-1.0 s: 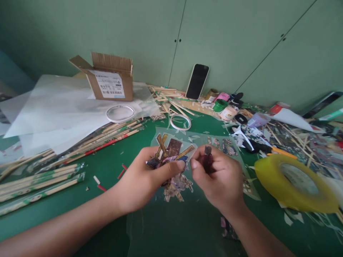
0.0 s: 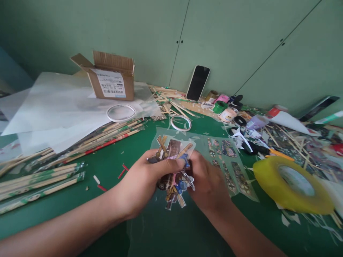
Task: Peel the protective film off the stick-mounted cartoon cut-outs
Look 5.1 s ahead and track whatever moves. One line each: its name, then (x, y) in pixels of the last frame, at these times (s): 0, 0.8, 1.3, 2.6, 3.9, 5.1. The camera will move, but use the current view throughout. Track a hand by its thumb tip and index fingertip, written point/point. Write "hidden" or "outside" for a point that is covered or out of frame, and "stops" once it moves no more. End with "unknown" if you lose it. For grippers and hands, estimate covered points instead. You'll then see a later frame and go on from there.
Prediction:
cartoon character cut-out: (174, 173) (172, 171) (173, 169) (171, 170) (188, 177) (195, 179)
left hand: (188, 162)/(180, 166) (186, 164)/(170, 173) (185, 163)/(170, 173) (181, 158)/(172, 169) (180, 155)/(170, 171) (187, 156)/(173, 176)
right hand: (188, 164)/(180, 156) (190, 168)/(192, 180) (187, 167)/(190, 180) (185, 167)/(188, 180) (175, 176)/(169, 167) (172, 177)/(164, 173)

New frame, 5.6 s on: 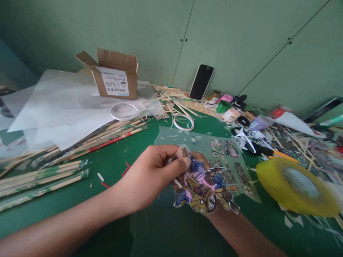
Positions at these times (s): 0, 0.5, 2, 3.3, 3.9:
cartoon character cut-out: (200, 181) (198, 174) (176, 166) (174, 167) (174, 169)
left hand: (195, 161)/(189, 177) (191, 157)/(185, 157) (189, 154)/(176, 162) (188, 161)/(180, 164) (190, 160)/(180, 165)

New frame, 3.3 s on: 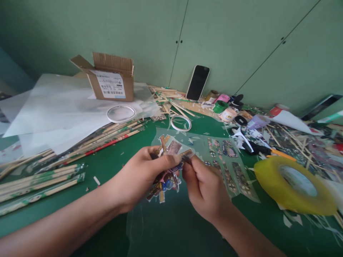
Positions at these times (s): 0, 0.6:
right hand: (184, 165)/(178, 172) (186, 167)/(187, 180)

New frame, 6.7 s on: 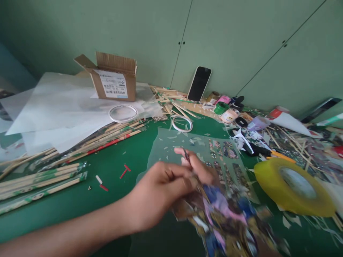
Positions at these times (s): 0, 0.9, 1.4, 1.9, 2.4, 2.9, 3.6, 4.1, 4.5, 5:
cartoon character cut-out: (221, 213) (185, 192) (183, 192) (180, 196) (177, 202) (176, 204) (182, 176) (178, 183) (178, 192) (178, 184)
small dark metal clipper tool: (187, 157) (205, 150) (193, 158) (190, 160) (191, 164) (189, 164) (199, 151) (207, 151) (203, 156) (191, 155)
left hand: (200, 178)/(186, 199) (195, 174)/(187, 173) (190, 158)/(181, 170) (191, 163)/(183, 169) (192, 163)/(188, 174) (191, 168)/(187, 176) (183, 160)/(176, 166) (196, 173)/(192, 179) (196, 175)/(189, 186) (187, 153)/(183, 167)
right hand: (182, 160)/(174, 147) (194, 157)/(192, 169) (191, 163)/(184, 169) (188, 164)/(180, 170) (187, 169)/(192, 183) (185, 169)/(188, 180) (193, 158)/(187, 161) (193, 155)/(195, 166) (191, 161)/(196, 175) (191, 162)/(183, 163)

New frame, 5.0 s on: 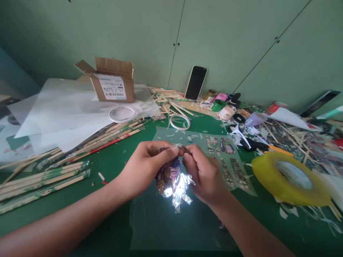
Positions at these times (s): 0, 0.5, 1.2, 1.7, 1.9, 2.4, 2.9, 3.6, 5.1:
cartoon character cut-out: (174, 177) (168, 179) (166, 182) (161, 181) (157, 180) (162, 185) (163, 189) (163, 187) (169, 151)
small dark metal clipper tool: (186, 151) (184, 152) (186, 154) (188, 156) (186, 157) (185, 157) (186, 158) (186, 158) (206, 153)
left hand: (181, 148)/(179, 161) (181, 148)/(178, 162) (185, 148)/(181, 163) (182, 153)/(182, 168) (181, 151)/(181, 167) (185, 152)/(179, 168) (187, 160)/(180, 174) (187, 160)/(180, 173) (170, 136)/(167, 130)
right hand: (186, 157)/(179, 159) (185, 158)/(177, 159) (185, 159)/(177, 159) (186, 159)/(180, 163) (185, 160)/(179, 164) (185, 160)/(179, 164) (185, 161)/(179, 164) (186, 160)/(180, 164) (192, 152)/(199, 162)

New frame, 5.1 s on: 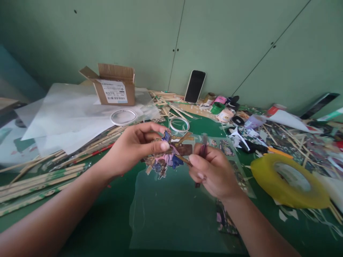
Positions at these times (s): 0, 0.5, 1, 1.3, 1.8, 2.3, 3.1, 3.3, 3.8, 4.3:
cartoon character cut-out: (167, 153) (161, 150) (152, 140) (153, 143) (150, 145) (156, 148) (156, 141) (156, 141) (157, 143) (159, 145)
small dark metal clipper tool: (203, 154) (198, 156) (186, 157) (183, 159) (181, 160) (183, 160) (181, 160) (182, 159) (183, 160) hidden
left hand: (168, 139)/(166, 133) (178, 166)/(169, 181) (172, 147)/(174, 168) (175, 150)/(177, 171) (173, 152)/(171, 177) (178, 154)/(174, 178) (171, 146)/(174, 169) (172, 148)/(170, 170) (171, 149)/(171, 174) (175, 152)/(169, 176)
right hand: (189, 154)/(197, 164) (183, 159)/(193, 171) (182, 163)/(180, 171) (180, 163)/(177, 173) (182, 163)/(176, 171) (184, 164)/(179, 173) (183, 162)/(178, 171) (181, 162)/(177, 170) (183, 162)/(178, 172) (183, 163)/(177, 169)

